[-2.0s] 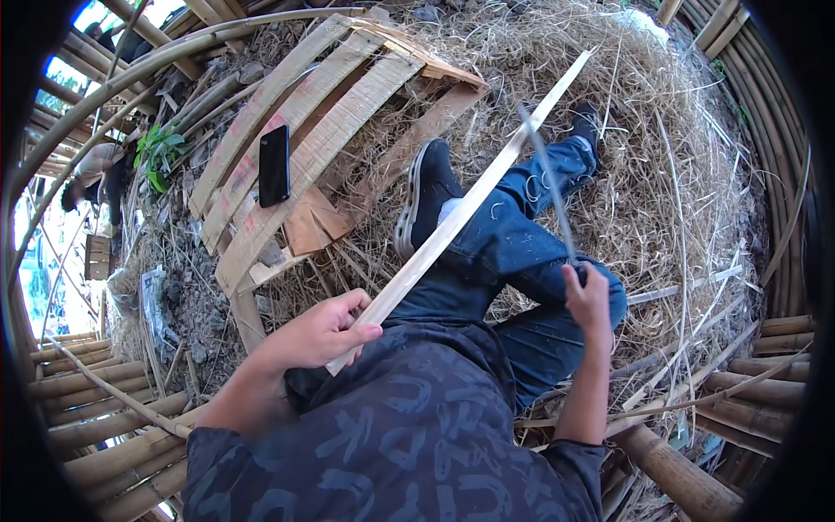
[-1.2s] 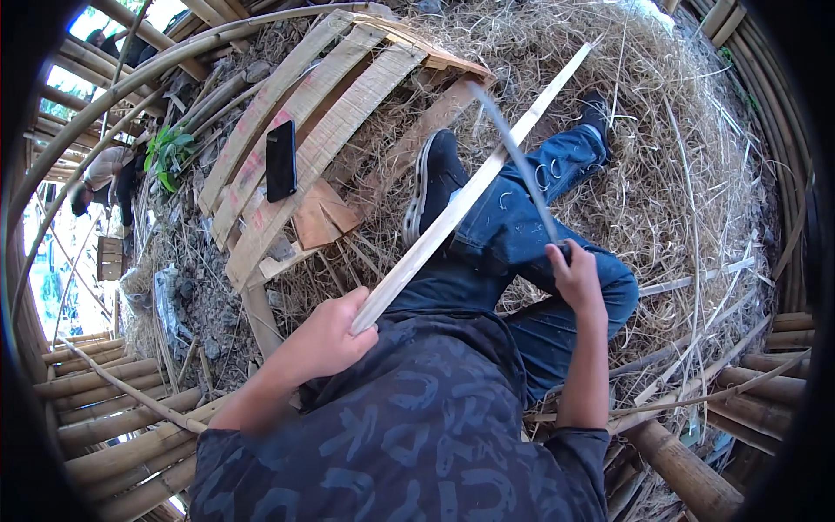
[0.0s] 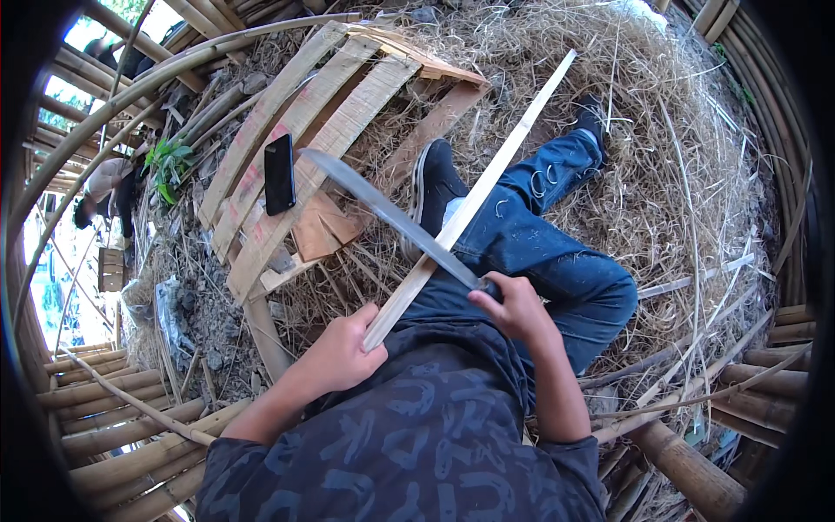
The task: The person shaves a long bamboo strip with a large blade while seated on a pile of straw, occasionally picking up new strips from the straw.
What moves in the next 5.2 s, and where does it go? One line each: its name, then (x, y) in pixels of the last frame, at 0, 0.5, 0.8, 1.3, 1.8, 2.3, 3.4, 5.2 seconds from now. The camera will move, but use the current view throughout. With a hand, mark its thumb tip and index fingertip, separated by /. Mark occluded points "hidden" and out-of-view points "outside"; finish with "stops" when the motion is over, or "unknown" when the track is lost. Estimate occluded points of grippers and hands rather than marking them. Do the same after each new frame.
long pale bamboo strip: (471, 205) (484, 217) (488, 225) (482, 232) (517, 212) (529, 226) (527, 223) (541, 222)
machete with black handle: (402, 222) (421, 236) (418, 271) (392, 283) (429, 240) (458, 235) (417, 249) (398, 252)
left hand: (382, 347)/(372, 333) (379, 366)/(371, 350) (352, 378)/(346, 361) (294, 381)/(289, 360) (351, 328)/(355, 306) (384, 350)/(377, 331) (392, 346)/(390, 326) (416, 325)/(411, 339)
right hand: (469, 296)/(484, 293) (493, 308)/(513, 300) (491, 335)/(513, 319) (458, 370)/(488, 352) (465, 331)/(483, 325) (500, 321)/(519, 321) (468, 331)/(492, 328) (457, 333)/(479, 325)

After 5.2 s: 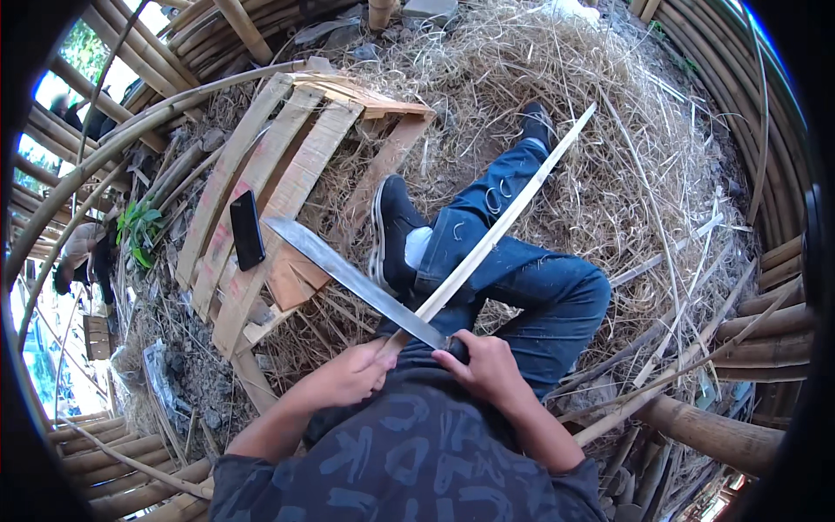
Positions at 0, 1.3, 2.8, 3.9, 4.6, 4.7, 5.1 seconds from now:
long pale bamboo strip: (493, 236) (493, 222) (482, 220) (483, 220) (482, 227) (485, 226) (488, 220)
machete with black handle: (365, 288) (484, 194) (512, 176) (350, 276) (360, 271) (370, 272) (460, 215)
left hand: (393, 353)/(391, 367) (374, 346)/(369, 360) (357, 354)/(350, 362) (362, 345)/(355, 343) (373, 344)/(363, 340) (371, 344)/(362, 342) (388, 335)/(376, 336)
right hand: (434, 354)/(454, 343) (503, 274)/(517, 288) (548, 230)/(563, 246) (416, 330)/(446, 319) (428, 329)/(453, 327) (441, 326)/(467, 319) (493, 290)/(503, 299)

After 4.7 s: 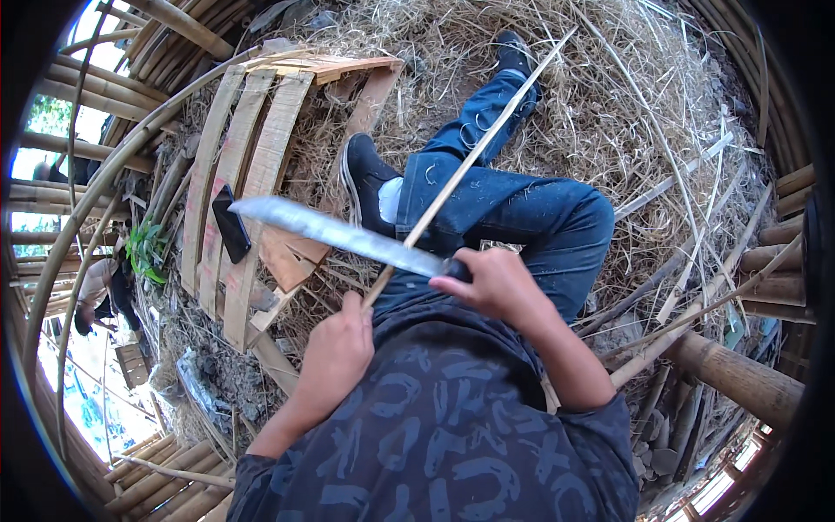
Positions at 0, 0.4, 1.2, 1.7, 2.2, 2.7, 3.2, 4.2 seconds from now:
long pale bamboo strip: (465, 167) (465, 160) (459, 162) (473, 159) (479, 150) (462, 150) stops
machete with black handle: (350, 238) (437, 160) (332, 230) (354, 195) (508, 107) (389, 188) (402, 150) (425, 150)
left hand: (362, 314)/(353, 313) (375, 302)/(364, 304) (363, 304)/(355, 306) (381, 296)/(374, 298) (370, 308)/(360, 312) (349, 315)/(342, 318) (347, 306)/(338, 310) (341, 321)/(340, 333)
right hand: (432, 283)/(464, 271) (485, 237)/(502, 244) (416, 284)/(447, 280) (427, 267)/(460, 269) (534, 158)/(555, 183) (471, 218)/(499, 209) (469, 201)/(498, 196) (494, 183)/(510, 179)

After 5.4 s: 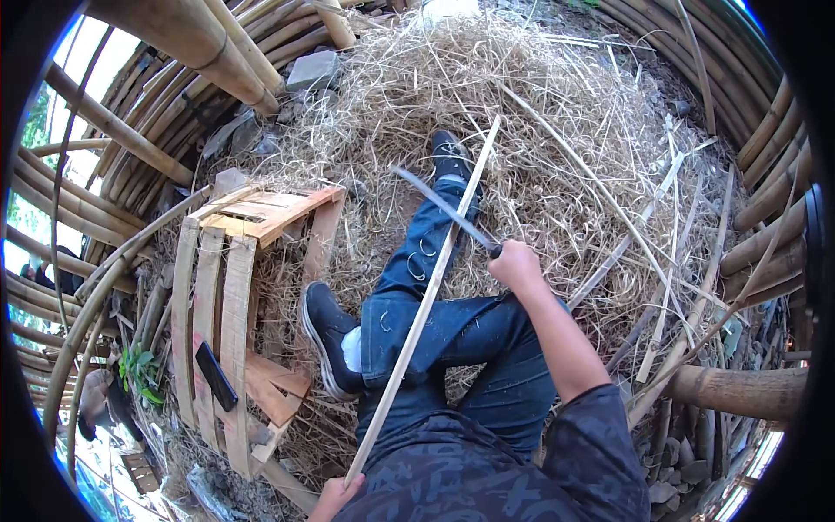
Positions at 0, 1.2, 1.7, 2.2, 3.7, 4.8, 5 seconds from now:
long pale bamboo strip: (429, 298) (437, 316) (438, 312) (448, 306) (440, 302) (451, 370) (451, 373)
machete with black handle: (450, 213) (473, 199) (419, 274) (457, 237) (608, 303) (381, 383) (457, 292)
left hand: (362, 477)/(359, 487) (354, 493)/(352, 497) (358, 491)/(354, 497) (347, 486)/(344, 492) (352, 457)/(352, 467) (406, 497)/(395, 485) (407, 500)/(392, 493)
right hand: (498, 261)/(506, 257) (516, 238)/(524, 237) (489, 272)/(489, 263) (526, 235)/(530, 231) (590, 303)/(598, 304) (474, 403)/(487, 394) (521, 349)/(537, 344)

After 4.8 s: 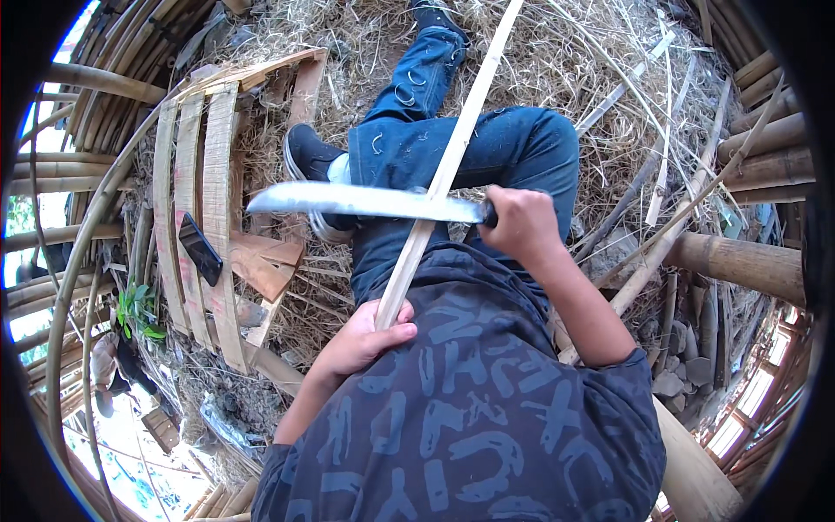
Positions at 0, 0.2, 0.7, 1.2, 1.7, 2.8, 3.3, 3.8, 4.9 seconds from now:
long pale bamboo strip: (454, 154) (454, 161) (445, 164) (438, 167) (447, 160) (454, 157) (459, 157) (470, 149) (478, 126)
machete with black handle: (376, 202) (450, 105) (366, 180) (480, 84) (333, 233) (335, 244) (423, 102) (427, 136) (383, 210)
left hand: (417, 332)/(402, 323) (418, 338)/(399, 334) (406, 345)/(392, 326) (392, 360)/(380, 337) (419, 329)/(405, 314) (429, 330)/(415, 319) (432, 345)/(418, 327) (437, 340)/(430, 322) (461, 319)/(446, 297)
right hand: (481, 220)/(495, 208) (525, 165)/(541, 161) (470, 211)/(483, 199) (536, 148)/(550, 147) (439, 246)/(455, 234) (445, 257)/(457, 242) (512, 147)/(525, 140) (507, 191)/(523, 181) (494, 230)/(507, 214)

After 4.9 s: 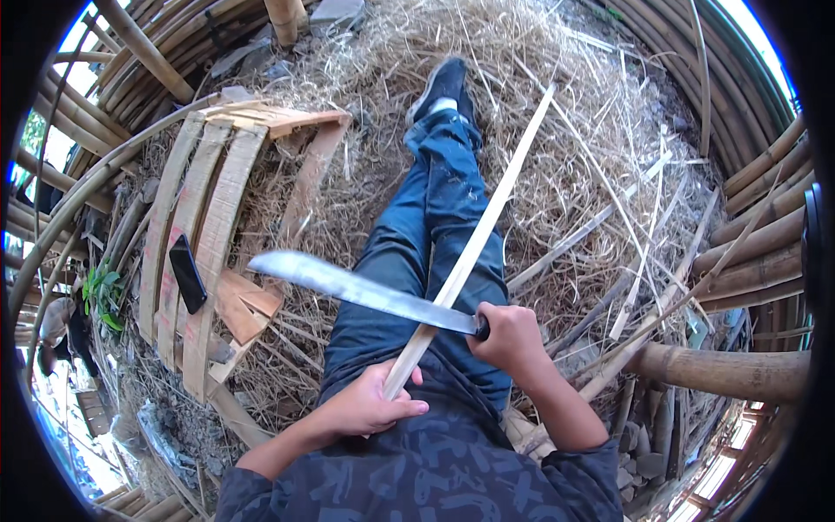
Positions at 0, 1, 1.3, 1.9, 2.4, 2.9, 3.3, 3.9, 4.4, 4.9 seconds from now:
long pale bamboo strip: (476, 244) (490, 247) (482, 249) (491, 243) (490, 246) (493, 239) (495, 240) (489, 239) (462, 252) (449, 274)
machete with black handle: (372, 295) (374, 302) (383, 292) (459, 197) (455, 215) (492, 165) (447, 237) (442, 222) (491, 181) (543, 187)
left hand: (427, 408)/(416, 387) (438, 396)/(425, 376) (431, 388)/(420, 370) (437, 389)/(414, 374) (416, 383)/(409, 376) (420, 380)/(409, 375) (415, 385)/(403, 379) (394, 394)/(385, 386) (363, 405)/(351, 394) (314, 436)/(315, 428)
right hand: (468, 334)/(483, 321) (473, 329)/(486, 319) (482, 309)/(491, 299) (509, 269)/(524, 264) (513, 275)/(523, 272) (544, 227)/(551, 225) (522, 265)/(529, 257) (514, 250)/(519, 245) (546, 239)/(551, 236) (580, 243)/(590, 241)

